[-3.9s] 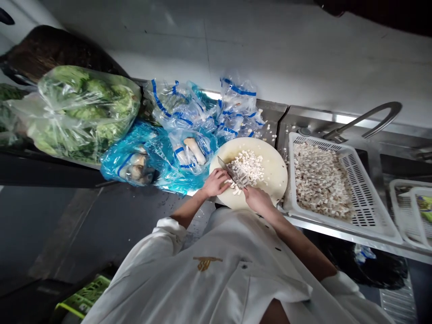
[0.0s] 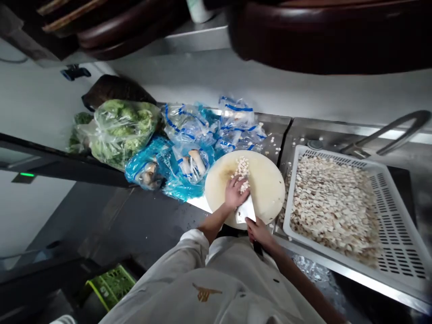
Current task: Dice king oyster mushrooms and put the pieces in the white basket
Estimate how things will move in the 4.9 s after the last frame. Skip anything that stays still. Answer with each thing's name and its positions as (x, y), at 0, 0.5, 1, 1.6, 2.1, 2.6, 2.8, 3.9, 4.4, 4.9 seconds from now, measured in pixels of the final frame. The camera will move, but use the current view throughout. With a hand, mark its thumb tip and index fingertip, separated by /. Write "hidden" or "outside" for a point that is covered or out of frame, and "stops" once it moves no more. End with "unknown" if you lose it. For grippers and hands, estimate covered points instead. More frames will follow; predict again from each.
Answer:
steel cleaver: (246, 209) (269, 203) (294, 197) (259, 200) (257, 197) outside outside (259, 188) (255, 188) (252, 188)
cut mushroom pieces: (242, 184) (346, 208) hidden hidden hidden hidden hidden hidden hidden hidden
small heap of diced mushroom: (242, 166) (242, 166) (242, 166) (240, 190) (250, 181) (335, 210) hidden hidden hidden hidden
king oyster mushroom: (198, 163) (198, 163) (198, 163) (198, 163) (198, 163) (198, 163) (198, 163) (196, 158) (187, 154) (204, 184)
left hand: (249, 189)/(248, 180) (350, 217)/(355, 208) (243, 186)/(238, 172) (240, 206)/(244, 183) (252, 176)/(250, 169) (329, 230)/(348, 216) (339, 212)/(349, 199) (204, 162)/(200, 161) (190, 154)/(191, 156) (201, 181)/(194, 176)

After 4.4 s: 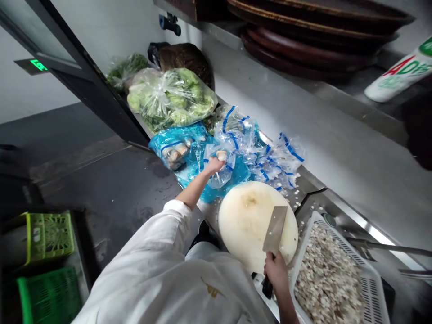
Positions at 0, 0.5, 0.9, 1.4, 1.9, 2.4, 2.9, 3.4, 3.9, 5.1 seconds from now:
steel cleaver: (276, 233) (272, 231) (274, 235) (273, 239) (273, 243) (279, 240) (271, 236) (271, 235) (270, 226) (262, 219)
king oyster mushroom: (221, 157) (227, 196) (255, 220) (249, 187) (250, 182) (254, 168) (261, 229) (257, 229) (258, 228) (256, 225)
clear mushroom bag with blue stripes: (219, 163) (222, 177) (240, 193) (235, 169) (231, 162) stops
left hand: (229, 160)/(226, 161) (233, 196)/(224, 184) (263, 232)/(258, 214) (243, 188)/(251, 173) (247, 183)/(249, 172) (260, 177)/(255, 176) (265, 236)/(261, 221) (257, 238)/(261, 229) (257, 237)/(261, 229) (256, 233)/(258, 225)

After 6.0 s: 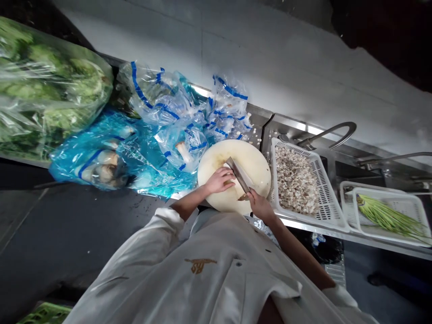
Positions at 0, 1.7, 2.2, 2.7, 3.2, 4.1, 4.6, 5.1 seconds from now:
steel cleaver: (239, 176) (243, 180) (274, 172) (262, 181) (255, 175) (246, 172) (252, 170) (242, 178)
left hand: (235, 184)/(236, 179) (234, 183)/(234, 177) (230, 183)/(246, 173) (218, 183)/(227, 180) (242, 185)/(246, 180) (241, 185)/(243, 180) (228, 176)/(233, 170) (232, 172)/(218, 163)
right hand: (250, 193)/(248, 190) (251, 196)/(248, 200) (278, 193)/(272, 194) (265, 199)/(261, 195) (266, 191)/(263, 194) (257, 189)/(256, 191) (260, 190)/(258, 192) (253, 195)/(250, 197)

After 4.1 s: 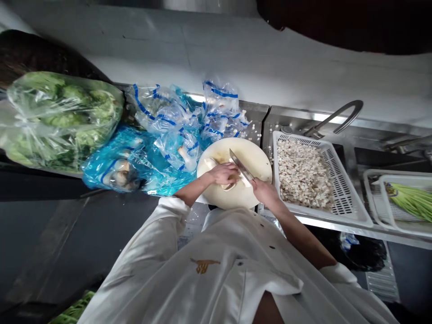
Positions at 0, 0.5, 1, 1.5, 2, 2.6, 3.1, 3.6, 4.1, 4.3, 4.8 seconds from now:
steel cleaver: (242, 167) (247, 164) (238, 173) (238, 168) (230, 165) (231, 167) (231, 168) (230, 170) (235, 168) (233, 168) (230, 172)
king oyster mushroom: (232, 176) (233, 173) (234, 173) (234, 174) (230, 175) (231, 172) (231, 171) (230, 168) (230, 170) (230, 168) (231, 166)
left hand: (237, 181)/(241, 175) (222, 172)/(228, 166) (230, 169)/(215, 161) (228, 179)/(229, 173) (227, 179)/(229, 173) (225, 176)/(227, 171) (223, 173)/(226, 170) stops
right hand: (253, 182)/(254, 185) (256, 183)/(256, 186) (250, 189)/(249, 192) (251, 186)/(251, 189) (242, 181)/(245, 185) (241, 183)/(245, 188) (240, 182)/(244, 188) (240, 183)/(244, 187) (246, 183)/(249, 188) (244, 185)/(248, 190) (241, 186)/(244, 192)

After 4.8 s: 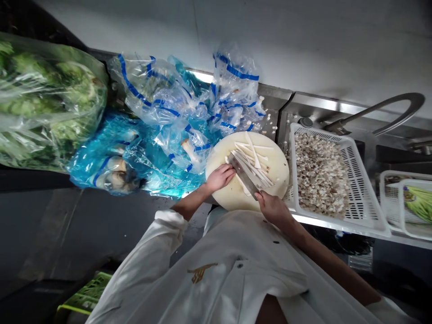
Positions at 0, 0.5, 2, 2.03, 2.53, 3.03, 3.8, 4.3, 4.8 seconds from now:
steel cleaver: (244, 176) (247, 181) (247, 181) (245, 182) (234, 179) (248, 179) (278, 179) (278, 159) (285, 183)
king oyster mushroom: (246, 169) (247, 173) (247, 176) (247, 176) (246, 171) (239, 180) (248, 177) (252, 174) (250, 172)
left hand: (235, 175)/(238, 173) (233, 181)/(236, 176) (232, 192)/(233, 186) (232, 191)/(233, 185) (232, 190)/(233, 185) (230, 185)/(233, 178) (267, 166)/(274, 171) (236, 175)/(229, 179) (256, 171)/(238, 157)
right hand: (257, 194)/(259, 199) (260, 200)/(260, 205) (259, 203)/(261, 207) (258, 203)/(259, 207) (246, 201)/(247, 203) unknown

